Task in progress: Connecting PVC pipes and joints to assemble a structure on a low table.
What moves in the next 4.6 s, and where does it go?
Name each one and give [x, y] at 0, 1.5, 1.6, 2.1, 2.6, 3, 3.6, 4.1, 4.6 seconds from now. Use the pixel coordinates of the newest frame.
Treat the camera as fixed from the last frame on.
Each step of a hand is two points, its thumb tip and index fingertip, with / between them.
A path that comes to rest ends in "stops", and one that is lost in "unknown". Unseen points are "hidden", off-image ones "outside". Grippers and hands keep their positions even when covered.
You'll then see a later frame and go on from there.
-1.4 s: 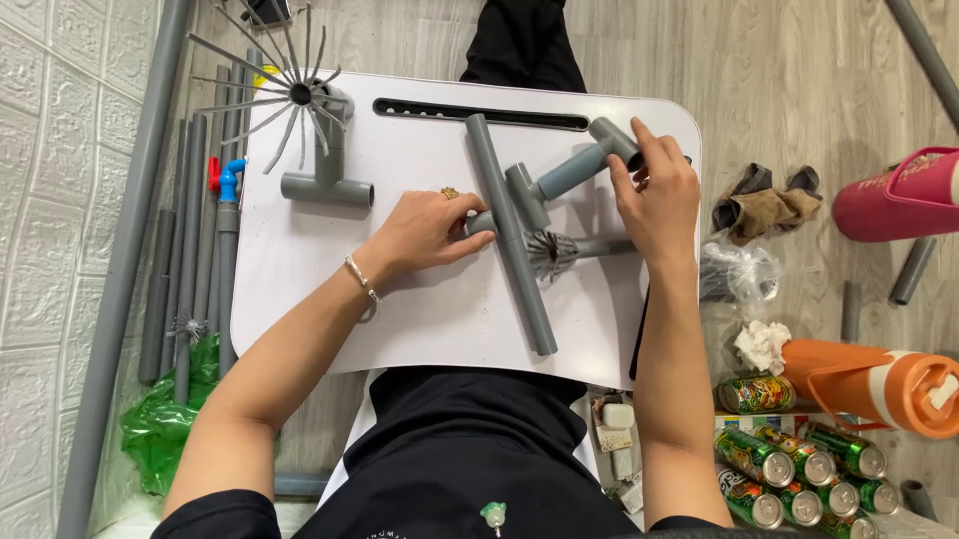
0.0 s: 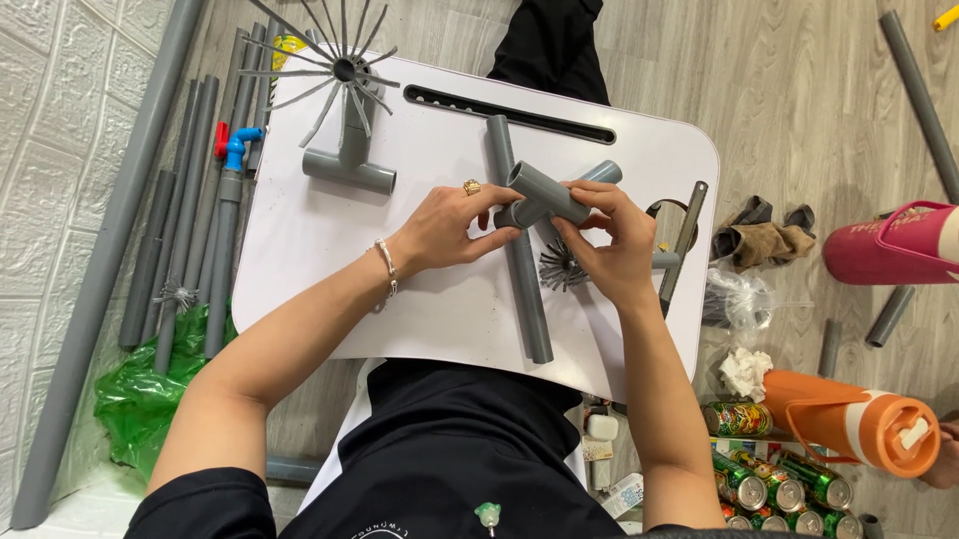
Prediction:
gray PVC tee joint: [545, 195] [569, 220] [571, 220] [586, 213] [589, 211] [585, 206] [531, 207] [503, 173] [504, 176]
small hand saw with black handle: [673, 273] [673, 273] [673, 273] [673, 273] [673, 273] [673, 273] [673, 273] [673, 273] [670, 292]
short gray PVC pipe piece: [508, 217] [509, 209] [511, 207] [527, 213] [533, 210] [523, 217] [519, 237] stops
long gray PVC pipe: [518, 243] [518, 243] [518, 243] [518, 243] [518, 243] [525, 242] [496, 246] stops
left hand: [516, 229]/[518, 199] [513, 222]/[513, 191] [513, 221]/[516, 188] [521, 228]/[528, 192] [520, 223]/[531, 188] [522, 228]/[534, 185] [522, 224]/[538, 189] [506, 192]/[510, 156] [506, 192]/[512, 156]
right hand: [554, 215]/[571, 192] [566, 209]/[581, 202] [570, 209]/[584, 202] [601, 198]/[603, 197] [602, 197]/[608, 194] [597, 192]/[601, 183] [553, 206]/[556, 183] [706, 190]/[720, 176] [667, 334]/[688, 340]

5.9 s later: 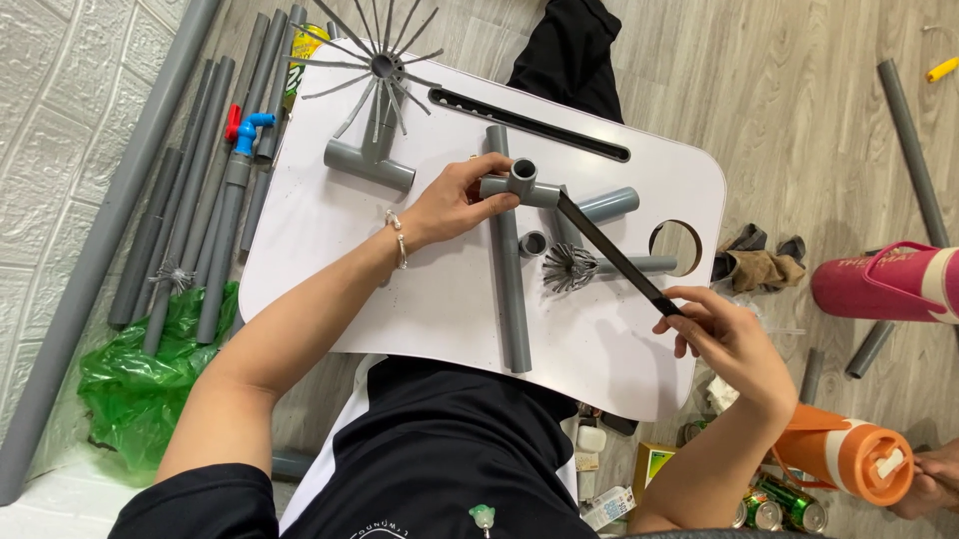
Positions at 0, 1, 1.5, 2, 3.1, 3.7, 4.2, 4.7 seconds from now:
gray PVC tee joint: [521, 189] [506, 179] [536, 213] [561, 229] [619, 181] [672, 161] [728, 161] [726, 159]
small hand saw with black handle: [635, 277] [611, 249] [543, 216] [571, 218] [654, 175] [710, 144] [775, 142] [773, 140]
left hand: [518, 204]/[522, 181] [508, 194]/[510, 173] [531, 227]/[541, 202] [518, 194]/[528, 176] [519, 166]/[516, 184] [520, 179]/[514, 194] [523, 185]/[515, 199] [520, 188]/[513, 201]
right hand: [671, 327]/[662, 295] [618, 267]/[606, 247] [585, 257]/[575, 244] [602, 257]/[600, 242] [651, 214]/[653, 206] [674, 208]/[654, 210] [710, 215]/[683, 214] [702, 215]/[674, 210]

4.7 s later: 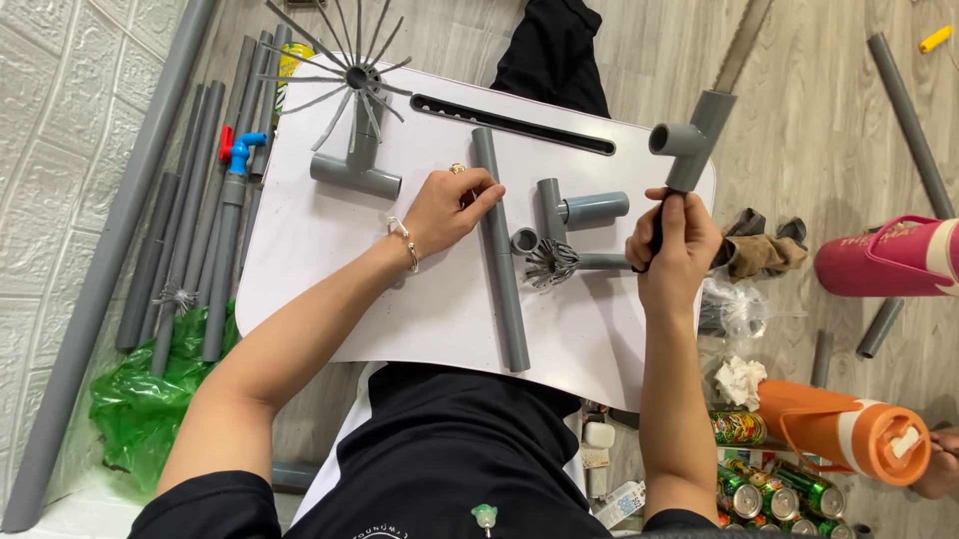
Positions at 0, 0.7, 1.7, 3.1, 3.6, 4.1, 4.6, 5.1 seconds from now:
gray PVC tee joint: [697, 141] [705, 140] [720, 175] [723, 233] [712, 230] [679, 215] [670, 203] [610, 185]
small hand saw with black handle: [712, 112] [722, 104] [752, 135] [793, 224] [777, 224] [735, 209] [716, 183] [589, 152]
right hand: [679, 197]/[652, 195] [705, 196]/[667, 174] [688, 230]/[667, 191] [685, 225]/[680, 247] [673, 215]/[665, 240] [632, 203]/[625, 194] [614, 206]/[618, 191] [607, 211]/[609, 208]

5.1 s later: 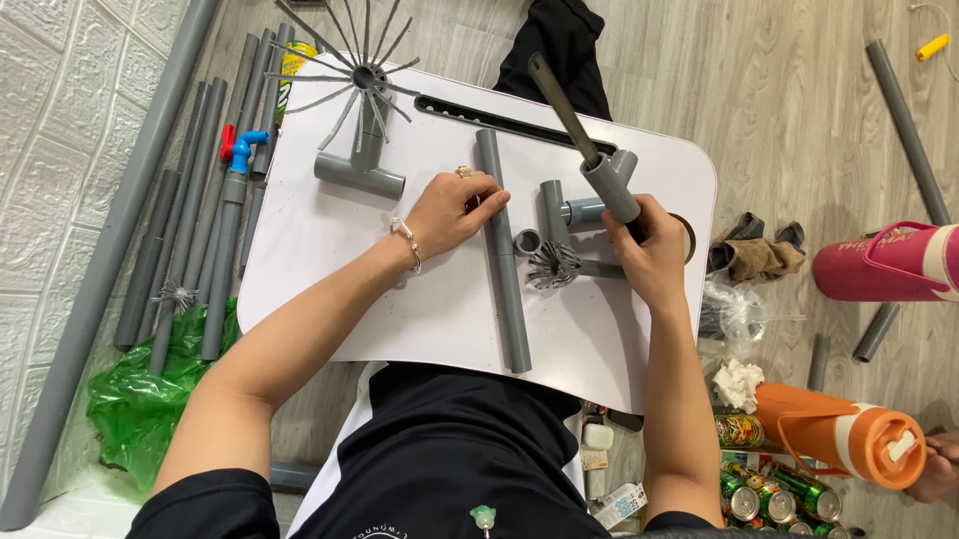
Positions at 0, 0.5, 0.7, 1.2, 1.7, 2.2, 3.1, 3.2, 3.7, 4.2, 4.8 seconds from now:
gray PVC tee joint: [611, 187] [654, 186] [810, 221] [685, 201] [714, 193] [628, 204] [578, 213] [566, 218] [535, 223] [498, 160] [474, 154]
small hand saw with black handle: [590, 154] [655, 147] [835, 222] [720, 158] [759, 153] [619, 155] [550, 186] [538, 197] [517, 213] [621, 200] [639, 195]
left hand: [506, 190]/[496, 208] [506, 191]/[496, 206] [507, 190]/[497, 207] [508, 191]/[498, 207] [507, 191]/[496, 207] [507, 192]/[499, 208] [517, 217]/[518, 179] [523, 235]/[519, 161] [530, 234]/[540, 197] [493, 171]/[495, 138] [467, 147]/[463, 154]
right hand: [608, 213]/[609, 211] [628, 207]/[631, 199] [741, 223]/[720, 189] [666, 218]/[629, 225] [683, 214]/[654, 206] [620, 246]/[623, 213] [581, 237]/[599, 203] [572, 241]/[589, 207] [574, 246]/[565, 224] [654, 210]/[649, 195] [671, 206]/[668, 201]

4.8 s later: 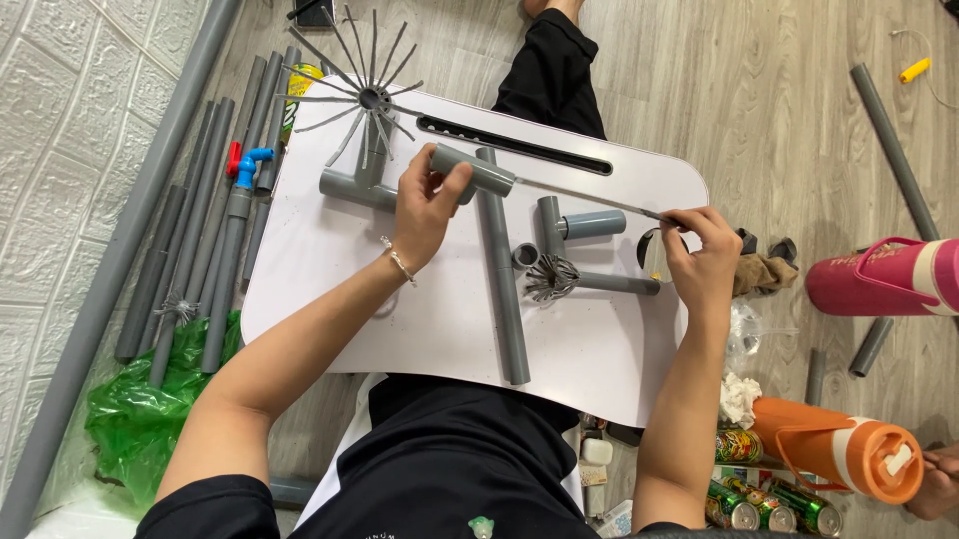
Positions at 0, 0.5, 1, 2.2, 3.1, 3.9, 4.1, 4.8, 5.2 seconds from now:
gray PVC tee joint: [472, 171] [494, 201] [496, 214] [498, 216] [506, 209] [507, 218] [501, 212] [467, 172] [471, 174]
gray PVC tee joint: [551, 226] [551, 226] [551, 226] [551, 226] [551, 226] [551, 226] [551, 226] [550, 156] [561, 161]
blue-gray PVC coupling: [595, 225] [595, 225] [595, 225] [620, 214] [568, 236] [558, 240] [553, 234] [531, 176] [539, 182]
small hand saw with black handle: [626, 208] [619, 207] [605, 203] [673, 216] stops
left hand: [465, 163]/[462, 170] [505, 201]/[489, 190] [510, 212]/[494, 199] [509, 211]/[496, 198] [509, 213]/[497, 189] [519, 232]/[507, 203] [513, 224]/[502, 197] [492, 182]/[475, 155] [496, 188]/[480, 156]
right hand: [663, 220]/[659, 216] [669, 236]/[655, 213] [630, 230]/[629, 198] [613, 217]/[627, 193] [559, 246]/[567, 216] [548, 251]/[556, 219] [551, 256]/[562, 213] [569, 169]/[557, 138] [552, 183]/[536, 158]

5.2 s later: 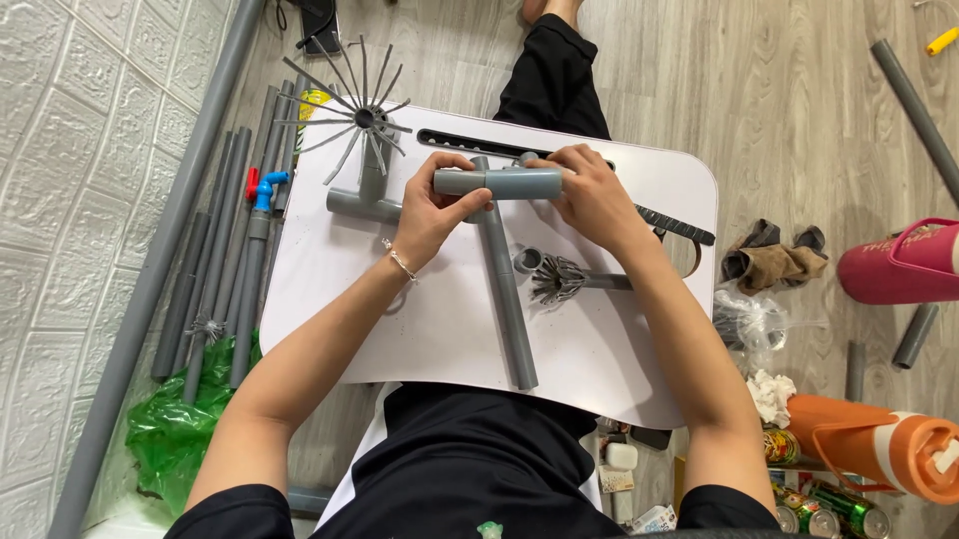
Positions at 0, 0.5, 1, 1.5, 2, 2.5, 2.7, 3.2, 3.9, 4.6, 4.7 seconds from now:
gray PVC tee joint: [466, 184] [508, 190] [510, 194] [508, 198] [511, 196] [512, 196] [511, 195] [514, 195] [514, 195] [508, 201] [507, 201]
gray PVC tee joint: [536, 162] [621, 212] [620, 213] [614, 221] [611, 216] [609, 215] [609, 215] [612, 215] [616, 213] [604, 221] [604, 221]
blue-gray PVC coupling: [523, 184] [562, 200] [566, 202] [563, 208] [563, 206] [563, 204] [563, 204] [565, 205] [566, 203] [556, 211] [555, 210]
left hand: [491, 195]/[474, 166] [530, 212]/[516, 178] [529, 213]/[532, 181] [521, 193]/[522, 171] [524, 198]/[525, 181] [524, 198]/[527, 180] [525, 199]/[526, 180] [528, 207]/[525, 181] [527, 207]/[525, 180] [526, 224]/[524, 190] [528, 222]/[522, 191]
right hand: [549, 186]/[531, 164] [629, 201]/[612, 196] [613, 206]/[607, 194] [614, 203]/[604, 188] [617, 194]/[601, 190] [617, 194]/[600, 189] [617, 194]/[600, 190] [598, 208]/[595, 190] [594, 229]/[596, 196] [580, 239]/[581, 190] [579, 237]/[581, 189]

